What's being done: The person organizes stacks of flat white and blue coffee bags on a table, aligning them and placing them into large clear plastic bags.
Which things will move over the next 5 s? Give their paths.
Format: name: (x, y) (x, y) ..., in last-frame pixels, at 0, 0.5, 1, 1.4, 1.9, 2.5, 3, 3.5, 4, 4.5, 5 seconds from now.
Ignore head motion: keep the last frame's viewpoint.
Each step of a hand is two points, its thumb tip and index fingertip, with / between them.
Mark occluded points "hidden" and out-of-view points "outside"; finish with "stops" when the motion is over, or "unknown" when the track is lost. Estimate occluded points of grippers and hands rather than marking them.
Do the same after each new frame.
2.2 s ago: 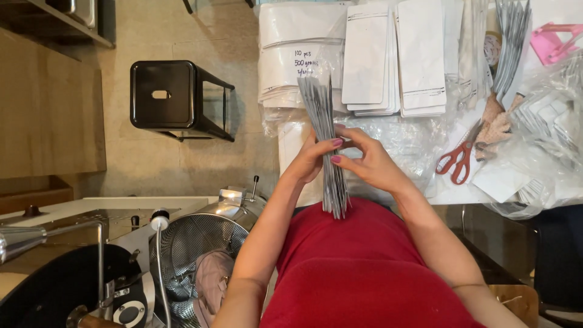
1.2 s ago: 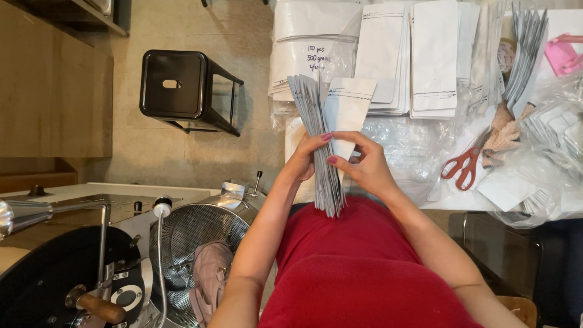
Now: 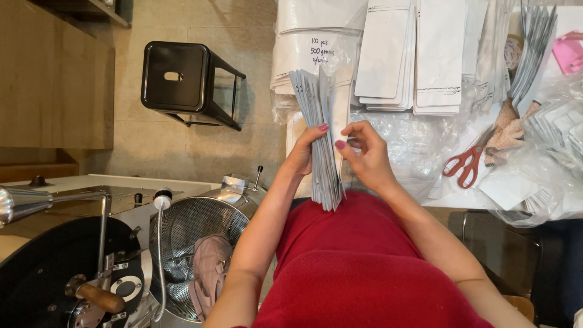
left hand: (327, 129)/(331, 123) (328, 127)/(326, 113) (327, 129)/(321, 111) (323, 129)/(317, 110) (323, 131)/(315, 110) (322, 132)/(315, 111) (323, 130)/(312, 107) (319, 133)/(310, 107) (318, 132)/(309, 105) (320, 129)/(314, 109) (322, 130)/(308, 99)
right hand: (340, 142)/(346, 133) (349, 141)/(351, 131) (325, 149)/(325, 133) (335, 141)/(337, 117) (320, 150)/(321, 131) (332, 140)/(327, 122) (323, 148)/(318, 134) (328, 145)/(320, 138) (337, 140)/(328, 119) (329, 143)/(322, 134) (318, 155)/(317, 140)

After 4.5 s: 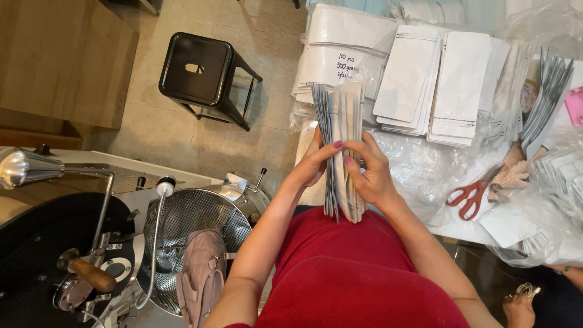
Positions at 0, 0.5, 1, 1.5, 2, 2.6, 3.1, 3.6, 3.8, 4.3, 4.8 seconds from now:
stack of white coffee bags: (341, 149) (343, 147) (341, 146) (344, 148) (344, 146) (345, 146) (346, 146) (348, 146) (349, 143) (354, 126) (367, 55)
left hand: (342, 140)/(337, 120) (344, 142)/(332, 110) (341, 141)/(332, 107) (344, 143)/(333, 109) (340, 140)/(332, 111) (343, 141)/(327, 104) (334, 136)/(328, 107) (337, 133)/(328, 103) (331, 126)/(321, 111) (352, 126)/(343, 109) (365, 58)/(350, 39)
right hand: (348, 155)/(342, 146) (335, 165)/(336, 150) (351, 156)/(354, 132) (359, 155)/(342, 147) (345, 160)/(338, 152) (338, 163)/(335, 153) (354, 153)/(352, 133) (338, 164)/(365, 127) (330, 163)/(381, 115) (355, 135)/(366, 112) (392, 102)/(400, 89)

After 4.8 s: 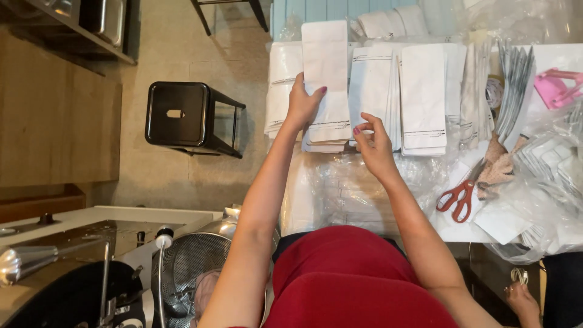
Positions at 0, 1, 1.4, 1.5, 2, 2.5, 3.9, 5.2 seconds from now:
stack of white coffee bags: (326, 87) (336, 97) (335, 97) (335, 97) (337, 99) (337, 98) (329, 100) (340, 100)
stack of white coffee bags: (424, 98) (424, 98) (424, 98) (424, 98) (424, 98) (424, 98) (424, 98) (418, 113)
left hand: (324, 90)/(307, 74) (333, 102)/(321, 68) (331, 103)/(307, 66) (331, 103)/(307, 68) (332, 105)/(312, 71) (333, 105)/(312, 70) (324, 99)/(316, 87) (331, 101)/(314, 66)
right hand: (356, 131)/(362, 116) (350, 154)/(349, 144) (351, 168)/(348, 159) (350, 171)/(348, 163) (358, 173)/(348, 166) (427, 141)/(427, 125) (462, 135)/(458, 130) (412, 114)/(438, 115)

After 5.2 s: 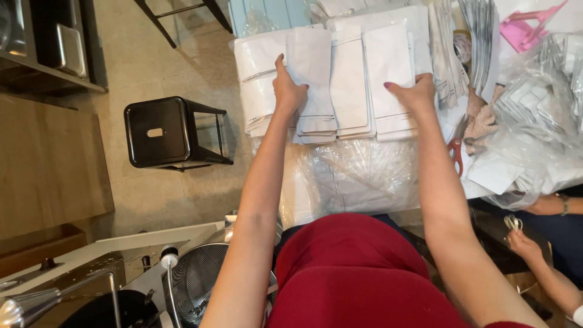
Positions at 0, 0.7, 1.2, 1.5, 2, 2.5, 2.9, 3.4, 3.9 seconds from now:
stack of white coffee bags: (312, 85) (283, 72) (309, 77) (332, 73) (340, 79) (464, 56) (496, 129) (398, 147) (374, 137)
stack of white coffee bags: (392, 82) (343, 80) (343, 76) (348, 71) (352, 80) hidden hidden hidden hidden
stack of white coffee bags: (351, 82) (351, 82) (356, 82) (359, 82) (368, 89) hidden hidden hidden hidden
large clear plastic bag: (359, 177) (359, 177) (359, 177) (359, 177) (359, 177) (363, 160) (391, 133) (362, 74) (346, 70)
left hand: (303, 87)/(279, 56) (276, 73)/(252, 55) (304, 74)/(289, 53) (334, 51)/(322, 44) (316, 71)/(312, 64) (417, 163)/(396, 132) (366, 127)/(382, 126) (353, 107)/(371, 71) (348, 149)/(376, 125)
right hand: (386, 84)/(412, 80) (344, 79)/(353, 76) (341, 80)/(359, 75) (334, 53)/(366, 30) (336, 79)/(350, 72) (370, 91)/(372, 82) (395, 123)/(395, 112) (390, 142)/(388, 129) (374, 133)/(371, 126)

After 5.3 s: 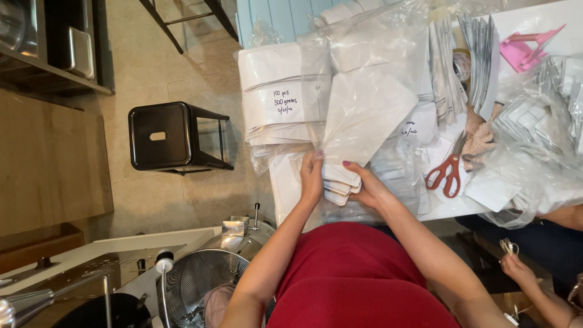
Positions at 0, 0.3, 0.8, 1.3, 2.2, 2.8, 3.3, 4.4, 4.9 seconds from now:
stack of white coffee bags: (357, 137) (356, 141) (351, 130) (346, 131) (350, 145) (326, 125) (326, 108) (338, 87) (347, 89)
large clear plastic bag: (366, 87) (368, 85) (365, 81) (362, 74) (340, 77) (317, 77) (320, 86) (325, 70) (330, 81)
left hand: (320, 155)/(322, 153) (313, 154)/(319, 152) (328, 139)/(316, 128) (337, 120)/(322, 104) (293, 152)/(293, 138) (266, 152)/(264, 147) (284, 144)/(287, 141) (317, 96)/(304, 58) (318, 113)/(324, 93)
right hand: (341, 163)/(342, 166) (347, 162)/(340, 163) (358, 136)/(360, 140) (340, 137)/(344, 135) (350, 142)/(348, 139) (332, 126)/(327, 125) (326, 123)/(325, 122) (338, 83)/(336, 94) (342, 103)/(342, 104)

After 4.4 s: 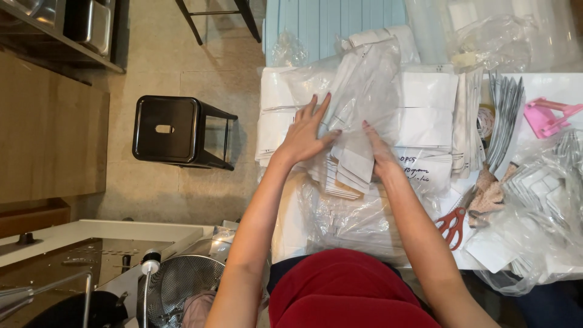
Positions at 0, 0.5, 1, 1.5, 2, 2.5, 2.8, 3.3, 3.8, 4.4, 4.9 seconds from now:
stack of white coffee bags: (358, 123) (368, 131) (353, 178) (353, 176) (365, 156) (358, 144) (369, 131) (374, 124) (371, 117) (376, 108) (369, 102)
large clear plastic bag: (351, 109) (352, 117) (334, 161) (338, 159) (358, 148) (347, 137) (354, 131) (360, 130) (362, 123) (365, 114) (359, 110)
left hand: (339, 136)/(332, 94) (337, 154)/(346, 133) (300, 137)/(267, 134) (290, 134)/(289, 134) (344, 227)/(309, 184) (324, 205)/(334, 195) (350, 186)/(359, 181) (373, 195)/(379, 189) (365, 181)/(374, 162) (387, 171)/(398, 161) (357, 164)/(364, 160)
right hand: (360, 120)/(355, 128) (360, 141)/(359, 139) (370, 168)/(367, 172) (366, 202)/(362, 193) (381, 166)/(378, 163) (370, 142)/(368, 142) (381, 142)/(367, 145) (421, 150)/(404, 148) (415, 149)/(412, 146) (404, 135)/(429, 127) (472, 148)/(462, 152)

